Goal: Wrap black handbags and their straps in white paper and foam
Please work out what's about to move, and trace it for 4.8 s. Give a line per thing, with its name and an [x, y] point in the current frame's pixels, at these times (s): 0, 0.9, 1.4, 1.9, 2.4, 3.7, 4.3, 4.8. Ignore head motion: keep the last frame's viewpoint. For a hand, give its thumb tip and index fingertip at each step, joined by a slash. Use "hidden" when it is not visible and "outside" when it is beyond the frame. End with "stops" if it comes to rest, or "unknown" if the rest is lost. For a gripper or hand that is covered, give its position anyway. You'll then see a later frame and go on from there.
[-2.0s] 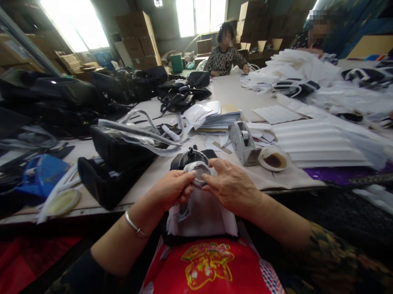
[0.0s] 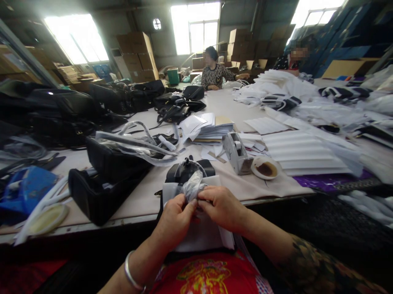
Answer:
left hand: [200, 201]/[198, 207] [202, 205]/[199, 209] [195, 202]/[193, 208] [195, 204]/[191, 210] [201, 202]/[198, 207] [201, 202]/[200, 203] [203, 204]/[201, 204] [196, 212]/[195, 218]
right hand: [201, 202]/[203, 211] [203, 203]/[203, 205] [204, 201]/[202, 206] [204, 209]/[205, 212] [201, 209]/[210, 215] [200, 194]/[207, 204] [201, 203]/[206, 210] [201, 214]/[203, 221]

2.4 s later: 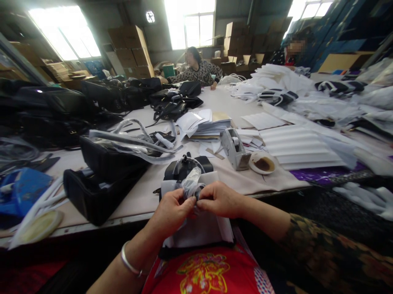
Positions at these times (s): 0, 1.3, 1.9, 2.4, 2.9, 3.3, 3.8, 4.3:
coiled strap in clear plastic: [192, 187] [193, 186] [192, 186] [193, 191] [194, 189] [196, 198] [198, 199] [201, 204]
black handbag: [189, 185] [189, 184] [189, 184] [189, 185] [186, 187] [180, 192] [181, 191] [185, 190]
left hand: [199, 199]/[197, 203] [200, 199]/[198, 200] [201, 201]/[199, 201] [195, 209]/[194, 214] [201, 201]/[196, 188] [193, 215]/[197, 213] [198, 211]/[202, 221] [200, 218]/[201, 221]
right hand: [199, 205]/[208, 211] [198, 191]/[205, 200] [200, 200]/[204, 206] [200, 211]/[202, 217] [191, 218]/[194, 220] [202, 211]/[198, 210] [197, 215]/[203, 225] [199, 197]/[210, 206]

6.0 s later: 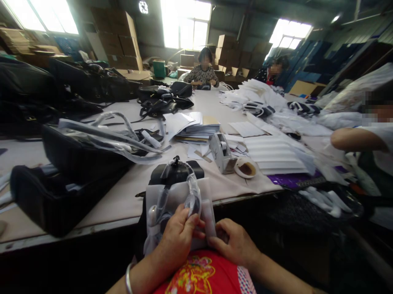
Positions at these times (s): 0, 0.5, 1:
coiled strap in clear plastic: [193, 203] [186, 202] [184, 207]
white foam sheet: [208, 216] [201, 227] [193, 223]
black handbag: [176, 194] [176, 198] [167, 204]
left hand: [198, 214]/[202, 223] [188, 214]/[195, 221] [187, 217]/[193, 222]
right hand: [214, 238]/[218, 236] [207, 247]/[208, 248] [196, 240]/[196, 246]

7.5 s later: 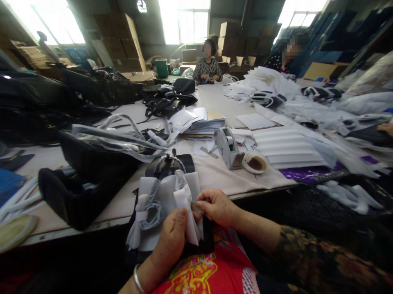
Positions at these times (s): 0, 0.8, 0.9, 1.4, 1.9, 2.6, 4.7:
coiled strap in clear plastic: [182, 189] [181, 203] [181, 203] [178, 199] [180, 200] [178, 198] hidden
white foam sheet: [187, 214] [191, 226] [190, 226] [188, 225] [189, 231] [188, 232] [189, 238]
small paper strip: [196, 209] [181, 203] [182, 203] [191, 205] [182, 205] hidden hidden
black handbag: [168, 189] [156, 202] [156, 202] [156, 199] stops
left hand: [185, 208]/[196, 216] [190, 212]/[195, 218] [190, 212]/[195, 221] [187, 210]/[194, 222] [191, 210]/[194, 215] [190, 211]/[193, 213] [189, 216]/[192, 214]
right hand: [197, 205]/[198, 208] [179, 211]/[181, 209] [180, 211]/[182, 210] [190, 222]/[192, 209] [186, 218]/[193, 214] [182, 214]/[183, 217] [186, 216]/[187, 216]

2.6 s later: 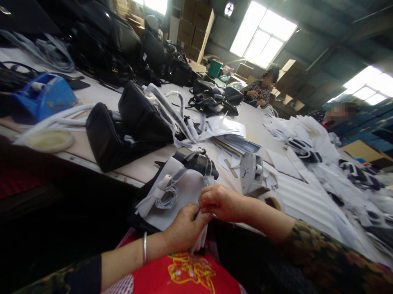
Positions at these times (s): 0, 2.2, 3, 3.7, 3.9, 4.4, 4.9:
coiled strap in clear plastic: [203, 194] hidden [200, 202] [206, 196] [206, 194] [209, 194] [205, 194]
white foam sheet: [202, 230] [198, 236] [195, 234] [197, 230] [201, 226] [206, 223] [201, 224]
small paper strip: hidden hidden hidden [202, 211] [207, 208] [211, 207] [206, 205]
black handbag: [183, 184] [181, 184] [183, 184] [188, 184] [188, 183] stops
left hand: [210, 213]/[209, 215] [205, 216]/[208, 216] [204, 217]/[203, 224] [207, 215]/[207, 222] [211, 212]/[207, 220] [214, 212]/[208, 217] [207, 211]/[209, 215]
right hand: [204, 211]/[204, 215] [202, 214]/[202, 214] [203, 221]/[199, 219] [210, 220]/[202, 215] [229, 215]/[222, 206] [266, 188]/[261, 185] [211, 218]/[206, 205]

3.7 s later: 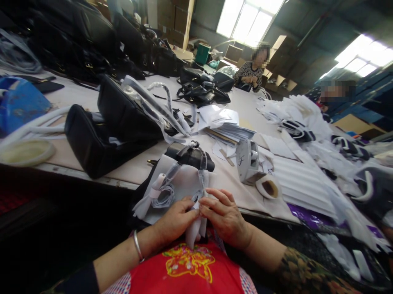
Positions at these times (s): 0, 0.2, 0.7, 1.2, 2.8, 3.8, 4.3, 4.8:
white foam sheet: [195, 225] [198, 221] [203, 217] [198, 219] [200, 219] [196, 218] [196, 219] [195, 221]
small paper strip: [198, 206] [203, 203] [207, 201] [202, 200] stops
left hand: [203, 210]/[204, 216] [207, 206]/[205, 214] [210, 206]/[205, 210] [203, 205]/[206, 209] [195, 197]/[202, 208] [193, 195]/[200, 203] [197, 200]/[201, 210] [197, 201]/[197, 220]
right hand: [207, 214]/[199, 210] [225, 207]/[218, 199] [260, 175]/[255, 173] [208, 212]/[202, 200] [198, 201]/[199, 206] [195, 203]/[197, 206] [194, 203]/[198, 206] [194, 207]/[198, 210]

